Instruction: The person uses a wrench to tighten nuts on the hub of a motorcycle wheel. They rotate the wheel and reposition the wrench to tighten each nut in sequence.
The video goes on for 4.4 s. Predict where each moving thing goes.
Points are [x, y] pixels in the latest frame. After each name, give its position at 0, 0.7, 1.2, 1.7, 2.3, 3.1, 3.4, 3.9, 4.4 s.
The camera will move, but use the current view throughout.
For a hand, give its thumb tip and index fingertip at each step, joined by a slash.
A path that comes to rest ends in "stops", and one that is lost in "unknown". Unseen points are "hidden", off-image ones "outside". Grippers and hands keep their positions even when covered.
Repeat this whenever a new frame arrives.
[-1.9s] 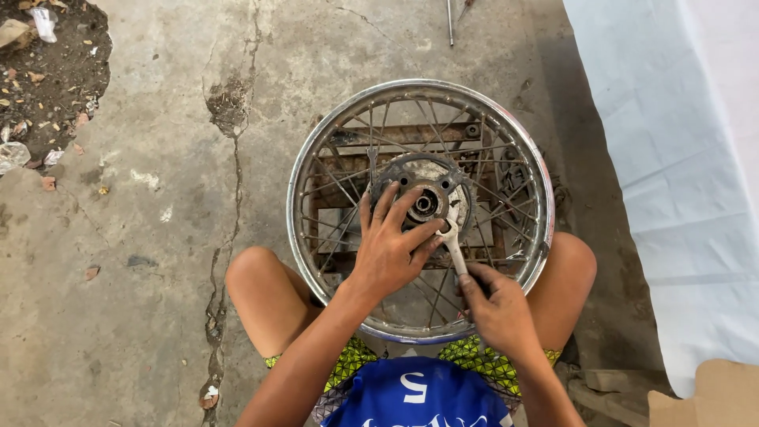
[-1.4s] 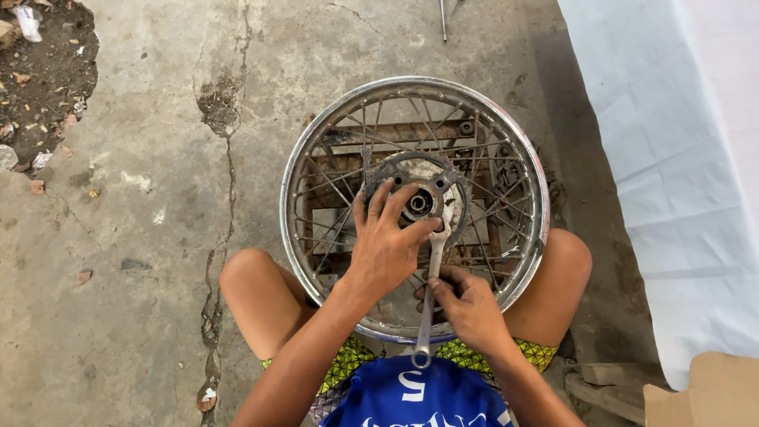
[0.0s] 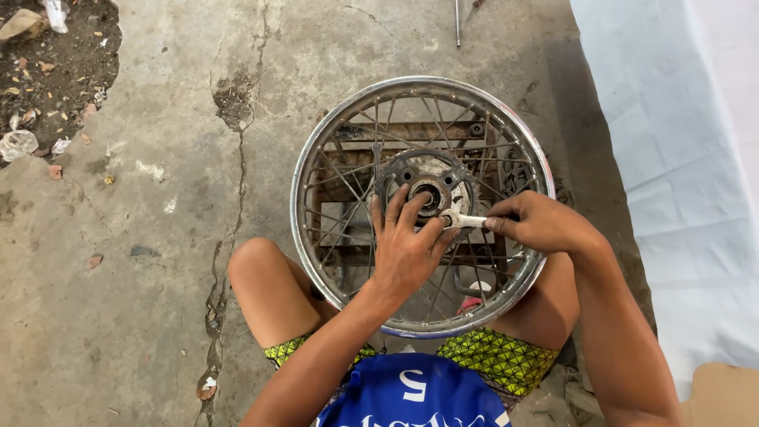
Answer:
silver combination wrench: [503, 224] [500, 214] [460, 298] [427, 294] [432, 293] [487, 263] [500, 242] [495, 206] [508, 199]
left hand: [455, 228]/[442, 222] [455, 231]/[447, 211] [424, 240]/[450, 227] [413, 240]/[439, 237] [424, 235]/[447, 234] [434, 244]/[444, 231] [448, 251]/[449, 229] [460, 243]/[453, 218] [461, 245]/[452, 203]
right hand: [495, 225]/[485, 226] [497, 217]/[488, 219] [454, 284]/[446, 283] [433, 288]/[424, 283] [435, 279]/[428, 280] [480, 262]/[471, 256] [493, 241]/[490, 237] [492, 206]/[493, 205] [514, 207]/[502, 196]

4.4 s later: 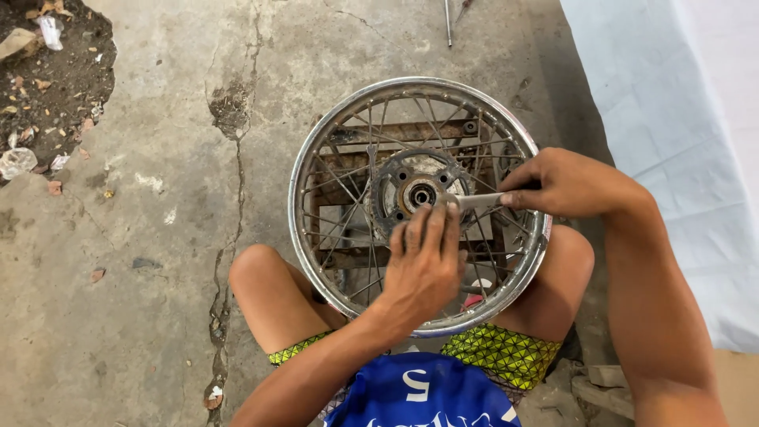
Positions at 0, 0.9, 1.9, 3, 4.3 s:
silver combination wrench: [506, 198] [411, 296] [447, 292] [503, 207] [451, 275]
left hand: [461, 245]/[451, 203] [405, 265]/[438, 233] [418, 250]/[442, 230] [443, 222]/[446, 217] [425, 240]/[434, 221]
right hand: [513, 205]/[501, 195] [414, 288]/[410, 288] [442, 281]/[444, 279] [482, 206]/[484, 211] [450, 277]/[449, 264]

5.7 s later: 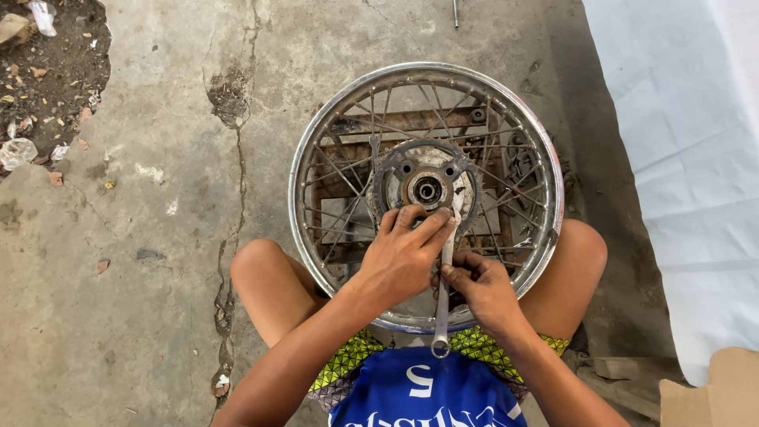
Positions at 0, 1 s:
silver combination wrench: [445, 286] [499, 246]
right hand: [446, 267]/[445, 262] [495, 248]/[488, 239]

